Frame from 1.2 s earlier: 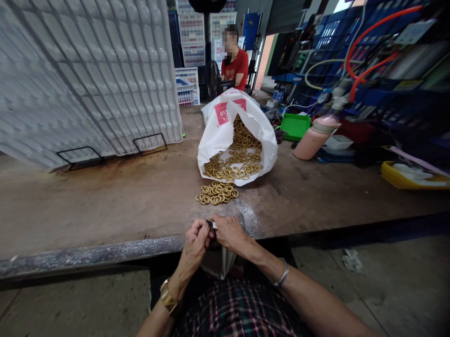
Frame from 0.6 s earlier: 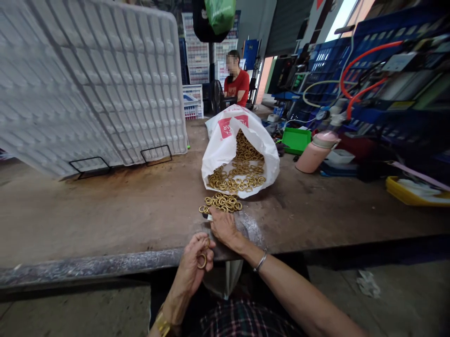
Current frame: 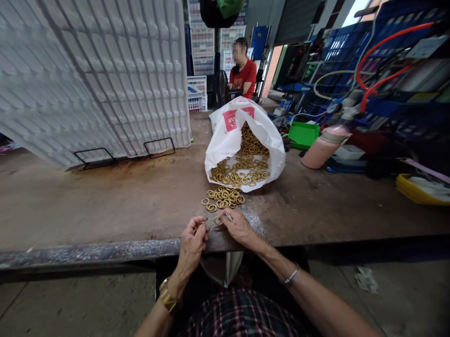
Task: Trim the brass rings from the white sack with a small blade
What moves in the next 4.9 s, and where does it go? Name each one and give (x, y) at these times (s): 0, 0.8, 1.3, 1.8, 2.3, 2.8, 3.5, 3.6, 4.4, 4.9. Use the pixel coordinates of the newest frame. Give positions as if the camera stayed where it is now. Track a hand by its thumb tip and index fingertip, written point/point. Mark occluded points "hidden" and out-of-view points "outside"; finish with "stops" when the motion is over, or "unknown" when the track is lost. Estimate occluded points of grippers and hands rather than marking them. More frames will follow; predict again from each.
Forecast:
small white-handled blade: (229, 216) (224, 221) (226, 217) (217, 228) (216, 215) (213, 210) (218, 215) (216, 216) (222, 215) (222, 214)
brass ring: (218, 221) (215, 227) (216, 225) (213, 226) (210, 227) (203, 226) hidden hidden hidden hidden
brass ring: (212, 208) (212, 208) (212, 208) (212, 208) (212, 208) (211, 209) (210, 218) (210, 217) (218, 217) (217, 217)
left hand: (208, 224)/(207, 221) (215, 224)/(214, 229) (217, 225)/(217, 232) (215, 223)/(214, 230) (210, 225)/(211, 234) (205, 223)/(204, 220) (208, 215)/(205, 215) (207, 215)/(204, 216) (217, 215)/(217, 216) (218, 217)/(217, 222)
right hand: (221, 216)/(221, 221) (215, 221)/(219, 228) (218, 219)/(220, 228) (223, 232)/(217, 227) (224, 218)/(218, 213) (219, 213)/(216, 207) (222, 218)/(216, 211) (218, 218)/(213, 212) (221, 217)/(218, 214) (216, 214)/(217, 215)

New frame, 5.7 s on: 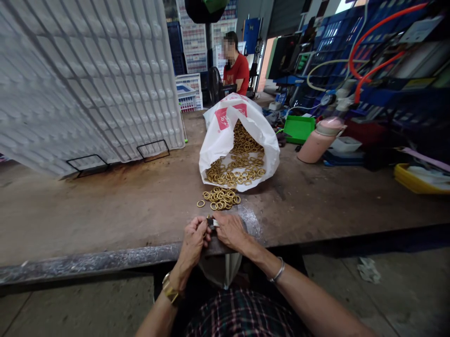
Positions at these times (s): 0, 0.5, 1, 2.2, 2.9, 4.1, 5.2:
small white-handled blade: (214, 223) (213, 223) (211, 222) (218, 216) stops
right hand: (217, 224)/(214, 222) (217, 225)/(213, 221) (217, 224)/(214, 218) (211, 219)/(212, 222) (212, 218)/(212, 221) (209, 220)/(211, 222) (209, 221)/(208, 224)

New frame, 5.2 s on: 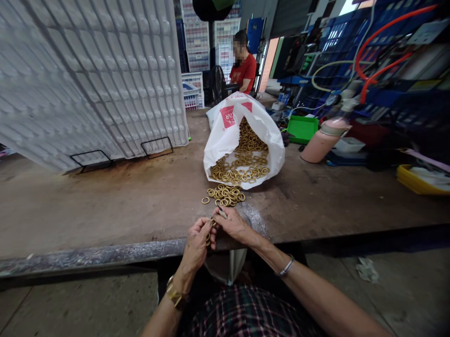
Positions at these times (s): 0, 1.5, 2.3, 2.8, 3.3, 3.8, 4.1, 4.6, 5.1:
small white-handled blade: (222, 213) (218, 226) (221, 220) (222, 217) (219, 227) (218, 227) (221, 219) (219, 228) (216, 217)
brass ring: (213, 222) (213, 223) (213, 226) (213, 225) (213, 224) (213, 223) (216, 230) (213, 226) (219, 239)
left hand: (213, 220)/(213, 226) (212, 222)/(212, 229) (212, 225)/(213, 232) (212, 225)/(212, 231) (210, 225)/(211, 230) (212, 224)/(211, 230) (215, 229)/(214, 237) (214, 227)/(213, 234) (215, 238)/(214, 246)
right hand: (215, 216)/(215, 220) (222, 228)/(216, 225) (212, 221)/(213, 227) (214, 217)/(218, 227) (224, 230)/(217, 229) (223, 228)/(218, 225) (227, 224)/(221, 219) (224, 231)/(218, 228) (222, 223)/(218, 221)

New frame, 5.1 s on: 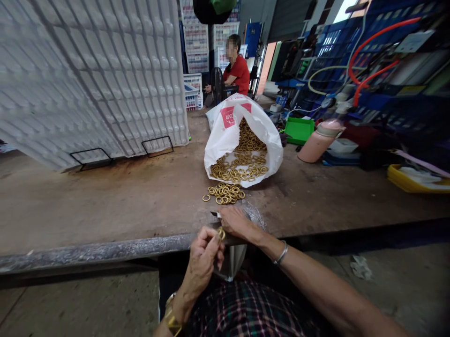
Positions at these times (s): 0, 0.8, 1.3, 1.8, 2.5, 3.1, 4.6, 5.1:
small white-handled blade: (217, 214) (209, 212) (224, 215) (228, 218) (227, 220) (222, 217) stops
bunch of brass rings: hidden (193, 246) hidden hidden hidden hidden (209, 238) (207, 239)
brass ring: (206, 198) (210, 204) (213, 223) (221, 232) (221, 234) (213, 219) stops
left hand: (217, 232)/(216, 241) (192, 226)/(194, 233) (212, 222)/(212, 224) (220, 230)/(220, 235) (220, 231)/(220, 236) (214, 221)/(214, 228) (215, 221)/(216, 228) (212, 220)/(212, 226)
right hand: (222, 220)/(219, 218) (214, 214)/(211, 211) (215, 221)/(218, 226) (218, 224)/(222, 229) (220, 225)/(222, 230) (214, 216)/(215, 223) (214, 216)/(218, 227) (218, 219)/(214, 222)

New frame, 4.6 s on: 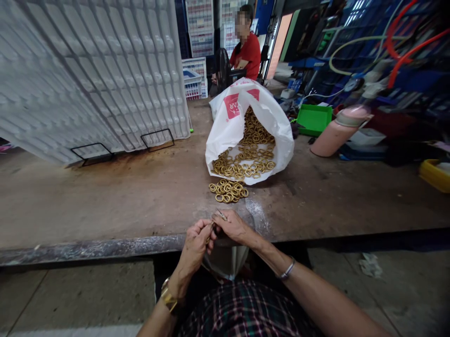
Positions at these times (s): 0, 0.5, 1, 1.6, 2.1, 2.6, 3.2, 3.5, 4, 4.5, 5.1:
small white-handled blade: (222, 216) (222, 217) (214, 225) (218, 209) (216, 205) (224, 213) (218, 216) (221, 213) (218, 214) (219, 213) (214, 222)
bunch of brass rings: (207, 241) (205, 241) (205, 241) (204, 246) (197, 242) (197, 239) hidden hidden hidden hidden hidden
brass ring: hidden hidden hidden (219, 198) (219, 199) (212, 219) (207, 223) stops
left hand: (213, 223)/(215, 230) (210, 222)/(210, 227) (209, 222)/(209, 230) (208, 226)/(209, 232) (199, 222)/(200, 227) (201, 220)/(199, 222) (208, 220)/(208, 225) (209, 220)/(208, 224) (208, 221)/(209, 226) stops
right hand: (213, 216)/(218, 228) (218, 219)/(214, 221) (221, 225)/(215, 222) (224, 212)/(220, 206) (225, 208)/(221, 203) (215, 216)/(217, 221) (209, 219)/(215, 226) (212, 215)/(216, 225) (209, 217)/(214, 225) (210, 216)/(213, 225) (219, 226)/(213, 224)

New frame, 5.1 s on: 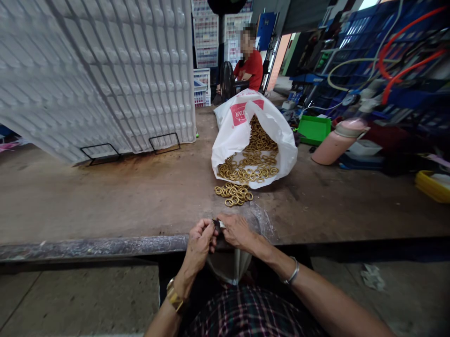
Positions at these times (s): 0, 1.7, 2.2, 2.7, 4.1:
small white-handled blade: (220, 224) (230, 208) (229, 209) (231, 211) (229, 222)
brass ring: hidden hidden hidden (232, 205) (219, 226)
left hand: (215, 222)/(215, 229) (222, 245)/(223, 244) unknown
right hand: (225, 227)/(219, 225) (234, 208)/(232, 204) (234, 209)/(231, 205) (234, 212)/(230, 208) (220, 221)/(223, 231)

